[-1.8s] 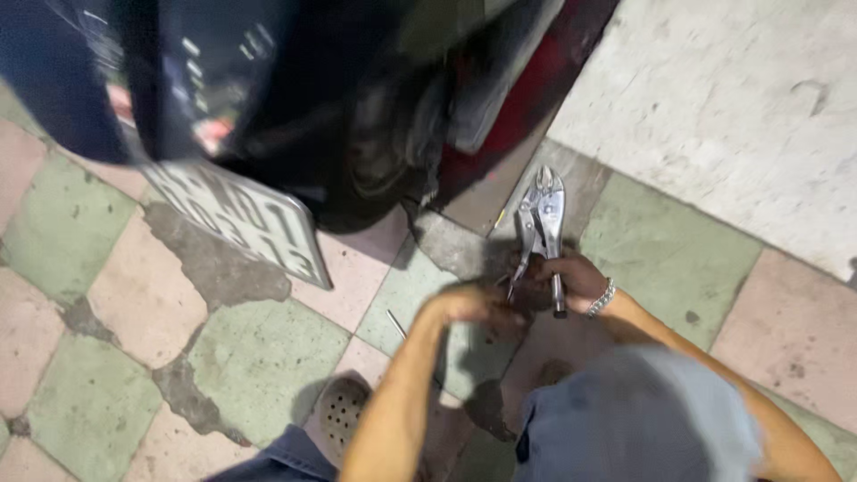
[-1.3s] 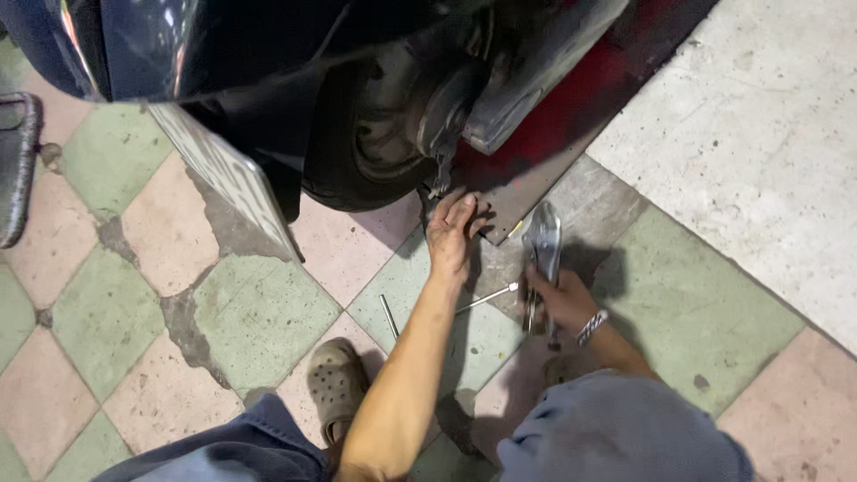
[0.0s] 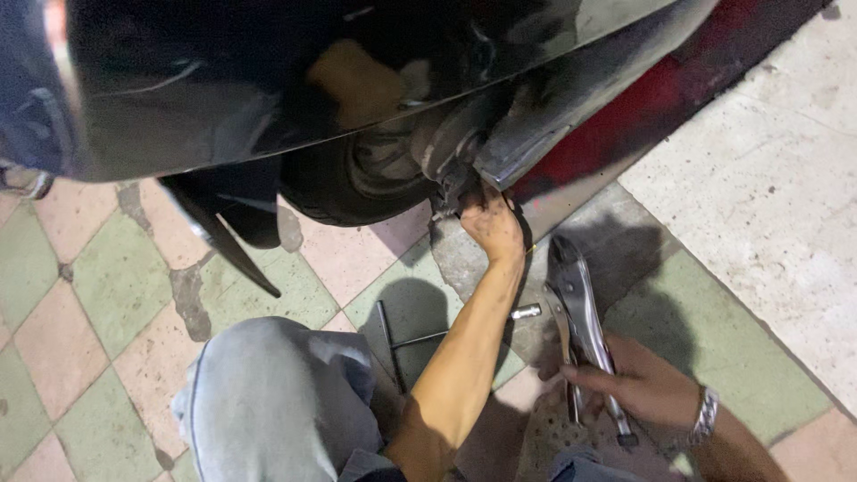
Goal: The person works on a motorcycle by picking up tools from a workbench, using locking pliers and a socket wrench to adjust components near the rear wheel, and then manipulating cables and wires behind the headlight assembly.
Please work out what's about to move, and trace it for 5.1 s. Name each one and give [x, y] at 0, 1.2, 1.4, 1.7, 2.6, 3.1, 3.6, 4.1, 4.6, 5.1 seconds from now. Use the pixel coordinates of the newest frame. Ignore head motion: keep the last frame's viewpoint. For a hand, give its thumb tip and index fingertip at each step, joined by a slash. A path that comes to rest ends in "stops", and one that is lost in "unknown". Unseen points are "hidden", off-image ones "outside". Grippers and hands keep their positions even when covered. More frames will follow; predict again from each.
silver locking pliers: [578, 328] [507, 297] [514, 300] [509, 302] [515, 248] [516, 247] [518, 245] [521, 243] [520, 244] [510, 242]
left hand: [487, 179]/[496, 182] [490, 180]/[494, 178] [492, 177]/[498, 187] [499, 174]/[499, 205] [489, 188]/[508, 194] [498, 184]/[510, 200] [497, 185]/[509, 196] [497, 188]/[509, 200] [497, 190]/[506, 202] [507, 193]/[502, 197]
right hand: [567, 366]/[567, 363] [491, 328]/[491, 301] [495, 333]/[497, 298] [492, 335]/[500, 283] [490, 252]/[494, 227] [494, 259]/[496, 223] [497, 253]/[498, 230] [499, 249]/[517, 250] [498, 251]/[519, 254] [490, 260]/[510, 269]

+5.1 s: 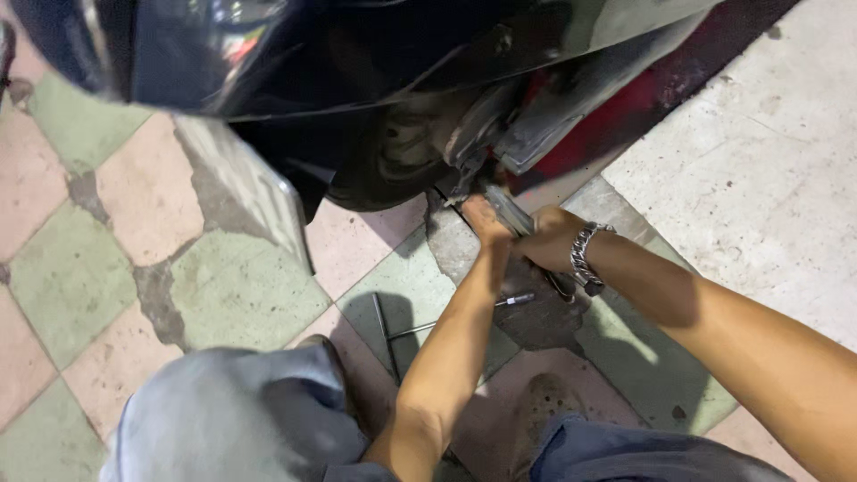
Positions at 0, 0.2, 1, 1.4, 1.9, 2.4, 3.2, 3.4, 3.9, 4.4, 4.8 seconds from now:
silver locking pliers: [525, 230] [533, 229] [531, 242] [515, 236] [589, 254] [611, 263] [614, 278] [590, 269] [571, 264] [561, 293] [574, 289]
left hand: [507, 189]/[502, 193] [505, 189]/[502, 187] [568, 298]/[562, 296] [506, 322]/[507, 316] [499, 303]/[502, 309] [542, 321]/[551, 335] [540, 299]/[524, 277] [518, 292]/[513, 280] [511, 274]/[500, 271] [476, 182]/[476, 178] [489, 168]/[496, 182]
right hand: [506, 247]/[524, 256] [513, 246]/[532, 257] [516, 253]/[533, 258] [525, 270]/[525, 277] [561, 281]/[553, 258] [571, 277]/[581, 235] [588, 294]/[582, 255] [576, 287]/[562, 257] [543, 292]/[539, 279] [537, 338]/[521, 305] [574, 337]/[564, 319]

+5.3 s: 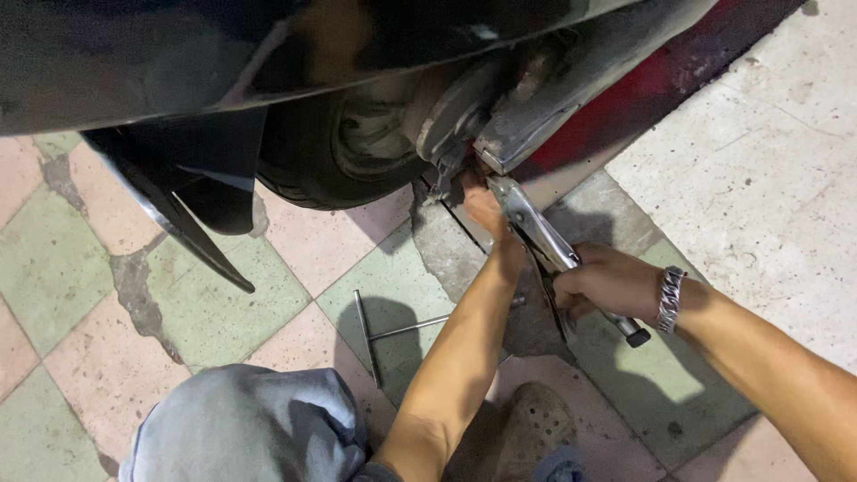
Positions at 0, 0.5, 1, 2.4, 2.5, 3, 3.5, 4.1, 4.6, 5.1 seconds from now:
silver locking pliers: [546, 252] [524, 241] [514, 239] [503, 247] [492, 242] [493, 237] [494, 243] [486, 237] [483, 241] [458, 240]
T-handle socket wrench: [439, 320] [439, 320] [439, 320] [439, 320] [439, 320] [449, 321] [439, 334] [331, 302] [345, 284] [355, 273]
left hand: [501, 178]/[504, 185] [504, 179]/[490, 182] [508, 179]/[498, 173] [492, 251]/[483, 229] [452, 277]/[448, 261] [368, 352]/[401, 347] [364, 369]/[390, 364] [259, 362]/[282, 346] [262, 345]/[285, 327] [280, 334]/[294, 317]
right hand: [554, 288]/[559, 292] [533, 265]/[540, 275] [529, 263]/[539, 272] [504, 261]/[531, 276] [496, 260]/[529, 277] [502, 263]/[535, 276] [497, 264]/[523, 271] [496, 264]/[519, 270] [493, 267]/[512, 279] [464, 318]/[497, 305]

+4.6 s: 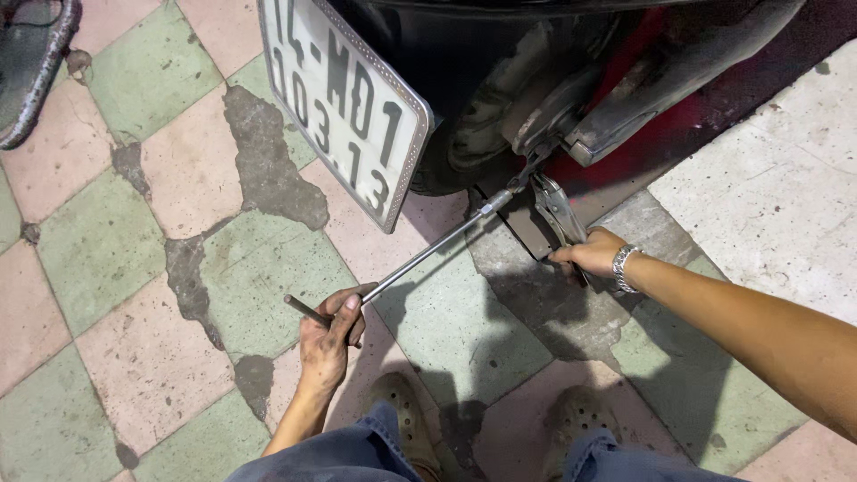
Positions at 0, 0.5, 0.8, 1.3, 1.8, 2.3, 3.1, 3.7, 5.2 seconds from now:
silver locking pliers: [560, 221] [537, 222] stops
left hand: [355, 298]/[369, 289] [365, 294]/[374, 282] [367, 310]/[372, 296] [346, 328]/[343, 340] [362, 342]/[339, 316] [338, 332]/[311, 318] [342, 336]/[310, 315] [321, 322]/[326, 350] [336, 337]/[299, 309]
right hand: [552, 258]/[568, 271] [520, 305]/[548, 299] [401, 285]/[391, 280] [403, 271]/[390, 282] stops

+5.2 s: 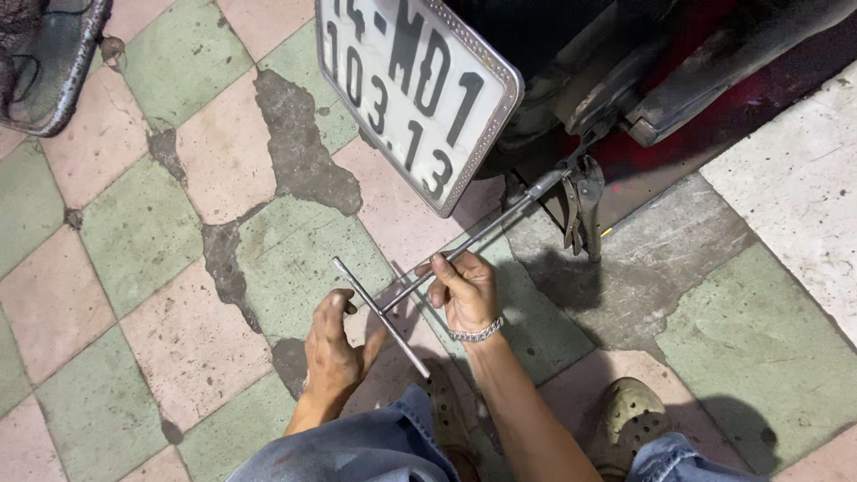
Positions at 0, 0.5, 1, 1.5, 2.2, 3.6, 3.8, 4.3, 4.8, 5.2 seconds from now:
left hand: [381, 322]/[343, 293] [376, 304]/[372, 300] [385, 311]/[377, 298] [374, 322]/[331, 288] [369, 315]/[341, 293] [374, 320]/[361, 309] [383, 308]/[371, 305] [385, 320]/[353, 292] [375, 301]/[369, 305] [373, 299]/[373, 310]

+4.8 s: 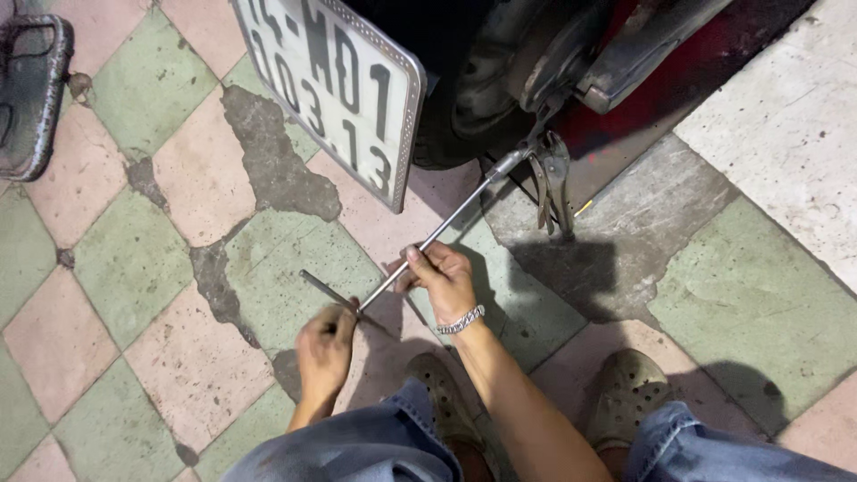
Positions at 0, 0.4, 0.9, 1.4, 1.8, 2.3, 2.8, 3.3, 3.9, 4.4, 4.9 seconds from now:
left hand: [352, 305]/[350, 309] [351, 302]/[355, 313] [359, 317]/[345, 296] [353, 316]/[332, 300] [355, 306]/[358, 313] [356, 306]/[353, 305] [362, 319]/[339, 297] [354, 325]/[314, 300] [328, 312]/[336, 341] [358, 330]/[310, 306] [361, 339]/[349, 356]

